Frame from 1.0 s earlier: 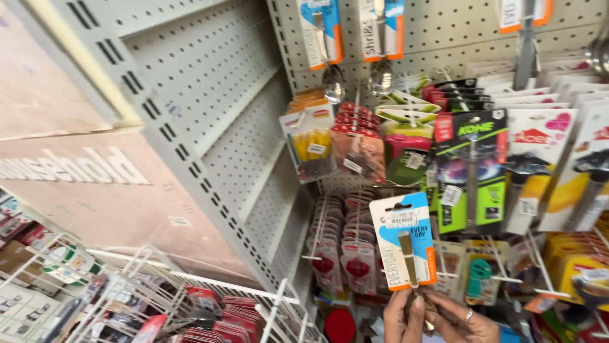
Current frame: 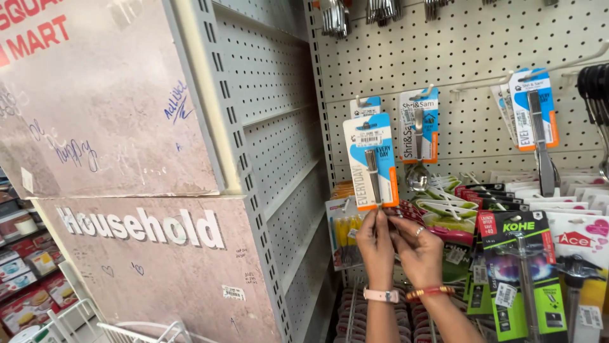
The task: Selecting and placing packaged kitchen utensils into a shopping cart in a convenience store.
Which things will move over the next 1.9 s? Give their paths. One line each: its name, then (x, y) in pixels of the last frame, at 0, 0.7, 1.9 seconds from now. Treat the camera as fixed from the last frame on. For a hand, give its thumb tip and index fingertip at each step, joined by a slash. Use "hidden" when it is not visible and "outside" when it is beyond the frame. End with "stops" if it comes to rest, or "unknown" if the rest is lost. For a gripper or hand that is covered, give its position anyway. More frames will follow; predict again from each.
spoon pack with blue, white and orange card: (373, 173) (364, 144) (368, 146)
left hand: (382, 213)/(389, 216) (367, 178)/(371, 184) (372, 180)/(371, 181)
right hand: (394, 236)/(393, 219) (385, 203)/(379, 185) (383, 194)/(378, 179)

